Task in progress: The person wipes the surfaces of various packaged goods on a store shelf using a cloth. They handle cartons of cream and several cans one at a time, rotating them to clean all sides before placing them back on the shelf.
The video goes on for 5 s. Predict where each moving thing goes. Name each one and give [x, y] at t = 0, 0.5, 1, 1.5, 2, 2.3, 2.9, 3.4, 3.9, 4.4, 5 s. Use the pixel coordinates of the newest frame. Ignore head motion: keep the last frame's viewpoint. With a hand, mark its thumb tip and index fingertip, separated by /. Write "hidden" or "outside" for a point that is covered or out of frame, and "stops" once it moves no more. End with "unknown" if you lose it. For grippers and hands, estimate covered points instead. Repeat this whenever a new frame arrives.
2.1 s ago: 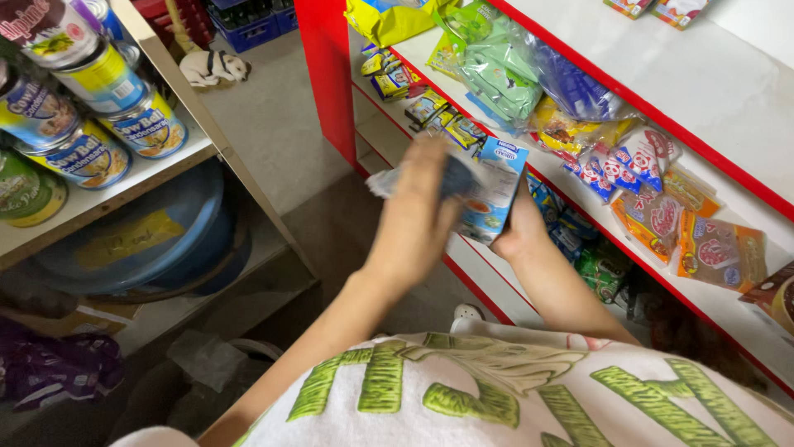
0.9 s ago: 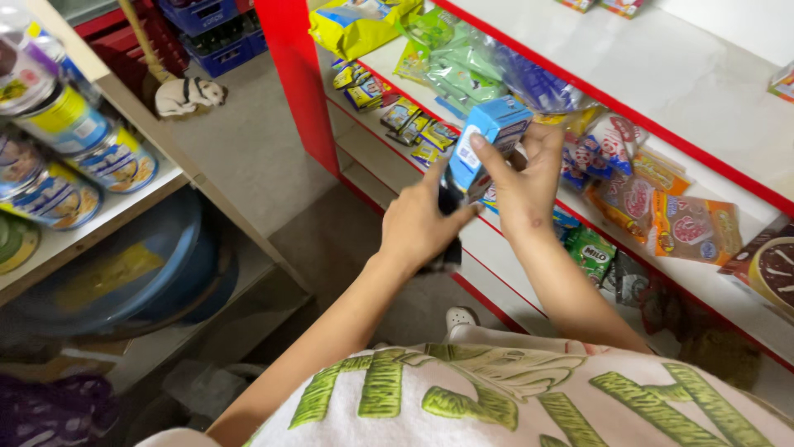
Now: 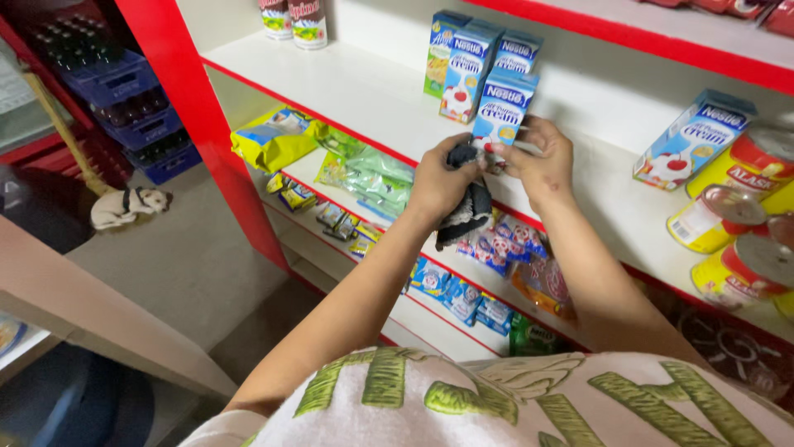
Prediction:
dark and grey striped cloth: [465, 205] [461, 208] [460, 203] [465, 178] [497, 175] [513, 174] [463, 148] [385, 140] [362, 259] [283, 235] [232, 257]
blue Nestle cream carton: [502, 118] [506, 104] [504, 95] [493, 99] stops
blue Nestle cream carton: [692, 142] [692, 142] [692, 142] [692, 142] [700, 128] [710, 133] [590, 143] [434, 196] [355, 208] [278, 306] [253, 338]
left hand: [481, 167]/[471, 139] [479, 168]/[472, 160] [475, 165]/[470, 160] [452, 137]/[464, 147] [471, 129]/[500, 142] [482, 131]/[514, 139] [436, 123]/[473, 116] [356, 107]/[372, 101] [357, 277]/[355, 231] [267, 219]/[278, 206] [214, 238]/[246, 234]
right hand: [495, 149]/[512, 120] [499, 124]/[516, 102] [495, 113]/[519, 99] [527, 132]/[544, 121] [643, 150]/[739, 138] [660, 153]/[745, 140] [553, 159]/[601, 129] [455, 172]/[429, 172] [390, 190]/[363, 184] [310, 263]/[303, 255] [281, 324]/[299, 269]

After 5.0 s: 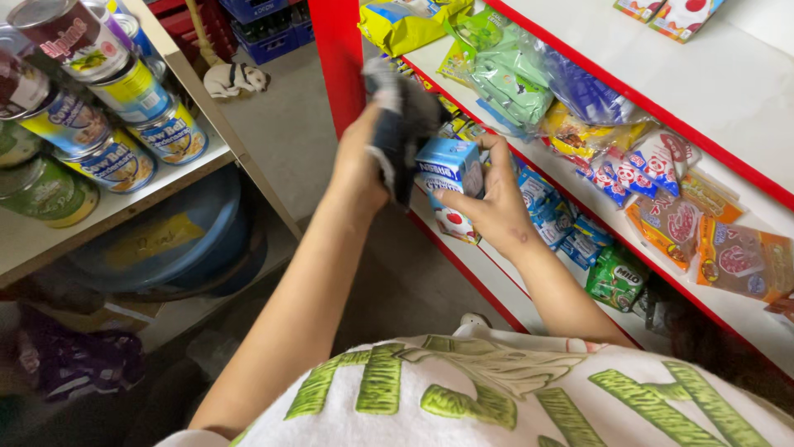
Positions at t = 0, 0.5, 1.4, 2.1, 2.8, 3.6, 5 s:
dark and grey striped cloth: [399, 122] [437, 142] [475, 156] [490, 137] [456, 138] [389, 155] [435, 130]
blue Nestle cream carton: [450, 186] [457, 183] [469, 241] [503, 194] [467, 205] [453, 167] [443, 215]
left hand: [390, 97]/[414, 101] [443, 126]/[450, 128] [479, 146]/[466, 143] [497, 165]/[495, 118] [454, 123]/[446, 104] [387, 142]/[400, 143] [426, 126]/[425, 111]
right hand: [439, 195]/[465, 145] [438, 210]/[460, 155] [448, 189]/[446, 173] [511, 120]/[479, 116] [493, 143]/[469, 146] [533, 148]/[509, 141] [457, 175]/[435, 168]

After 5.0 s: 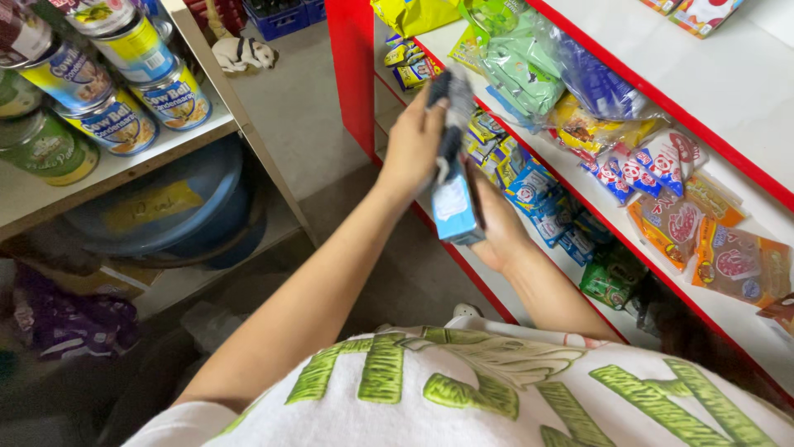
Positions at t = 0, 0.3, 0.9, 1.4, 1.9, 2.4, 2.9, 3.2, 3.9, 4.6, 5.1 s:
dark and grey striped cloth: [452, 114] [395, 147] [425, 154] [424, 210] [435, 211] [469, 178] [480, 171] [486, 193] [473, 182] [433, 155] [430, 153]
blue Nestle cream carton: [455, 201] [457, 178] [478, 167] [461, 188] [472, 173] [484, 210] [478, 223] [495, 131] [504, 140] [476, 140] [503, 142]
left hand: [443, 110]/[443, 95] [398, 106]/[429, 124] [421, 134]/[437, 127] [436, 173]/[452, 190] [437, 180]/[435, 187] [481, 194]/[492, 157] [476, 152]/[480, 144] [497, 191]/[485, 142] [459, 186]/[465, 182] [445, 158]/[448, 152] [433, 142]/[438, 148]
right hand: [471, 162]/[449, 154] [449, 190]/[465, 152] [465, 191]/[487, 148] [472, 206]/[454, 157] [501, 142]/[464, 145] [485, 174]/[462, 162] [502, 142]/[470, 147] [531, 126]/[472, 124] [524, 134]/[482, 128] [517, 104]/[481, 98] [556, 115]/[504, 105]

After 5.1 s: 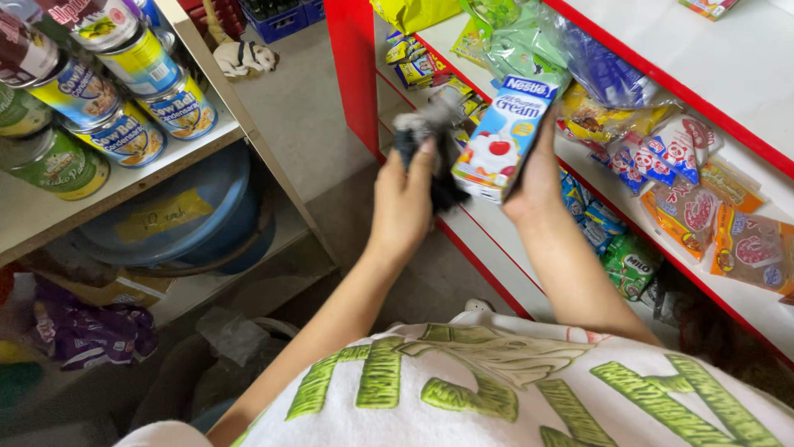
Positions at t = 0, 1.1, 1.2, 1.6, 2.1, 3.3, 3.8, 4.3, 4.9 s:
dark and grey striped cloth: [431, 151] [445, 130] [493, 111] [504, 188] [446, 117] [623, 153] [685, 109] [687, 76] [684, 60]
blue Nestle cream carton: [505, 137] [494, 162] [473, 184] [527, 143] [576, 119] [766, 34] outside outside outside
left hand: [432, 140]/[438, 146] [445, 160]/[444, 108] [480, 145]/[484, 86] [477, 239]/[505, 189] [438, 95]/[449, 97] [662, 100]/[654, 114] [731, 63]/[713, 72] [723, 19]/[707, 31] outside/[698, 15]
right hand: [558, 107]/[505, 99] [528, 125]/[520, 117] [512, 137]/[507, 123] [550, 124]/[542, 116] [577, 128]/[602, 76] outside/[759, 4] outside outside outside

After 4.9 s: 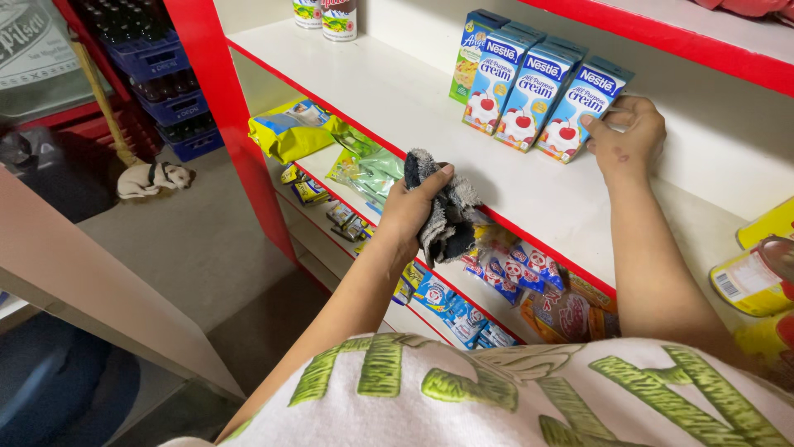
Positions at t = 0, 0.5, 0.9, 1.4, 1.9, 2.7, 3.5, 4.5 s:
dark and grey striped cloth: [444, 211] [442, 213] [449, 218] [464, 221] [466, 257] [391, 245] [260, 315] [137, 329]
blue Nestle cream carton: [582, 110] [585, 110] [581, 105] [505, 153] stops
red and yellow Alaska can: [769, 345] [769, 345] [769, 345] [769, 345] [756, 346] [525, 309] [244, 340] [188, 353]
left hand: [448, 169]/[448, 174] [444, 173]/[447, 177] [453, 173]/[458, 181] [443, 176]/[474, 187] [435, 212]/[479, 220] [330, 192]/[413, 202] [266, 328]/[250, 307] [117, 295]/[122, 289]
right hand: [584, 119]/[610, 103] [590, 118]/[611, 102] [580, 118]/[614, 104] [627, 188]/[645, 177] [739, 333]/outside [513, 288]/[584, 270] [281, 318]/[279, 260] [232, 353]/[242, 287]

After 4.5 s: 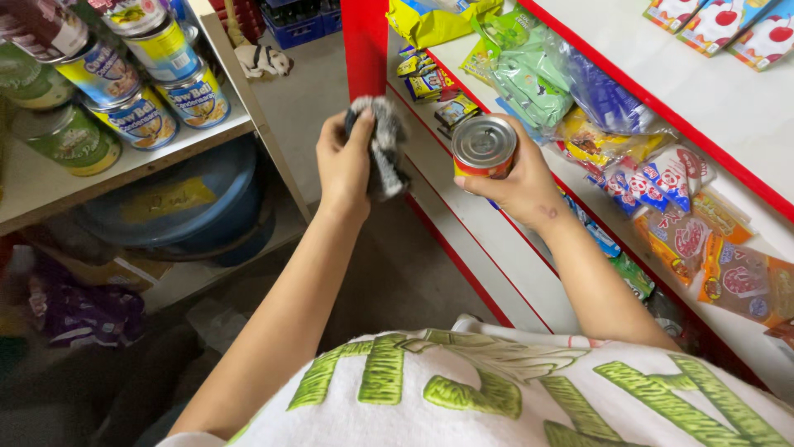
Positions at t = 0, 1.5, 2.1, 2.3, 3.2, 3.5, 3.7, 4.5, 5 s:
dark and grey striped cloth: [378, 147] [444, 132] [445, 112] [445, 172] [444, 200] [424, 126] [476, 108] [472, 152] [486, 192]
red and yellow Alaska can: [484, 150] [473, 160] [483, 145] [473, 144] [477, 139] [490, 153] [477, 169] [508, 167] [542, 141]
left hand: [375, 110]/[371, 108] [443, 101]/[459, 102] [451, 106]/[465, 112] [447, 119]/[479, 123] [436, 135]/[455, 162] [424, 89]/[441, 123] [492, 118]/[479, 119] [474, 137]/[481, 148] [474, 151]/[499, 156]
right hand: [459, 183]/[477, 126] [519, 122]/[470, 128] [527, 111]/[487, 100] [523, 109]/[493, 95] [458, 138]/[480, 111] [546, 119]/[485, 117] [516, 133]/[466, 128] [537, 154]/[499, 142] [508, 137]/[550, 108]

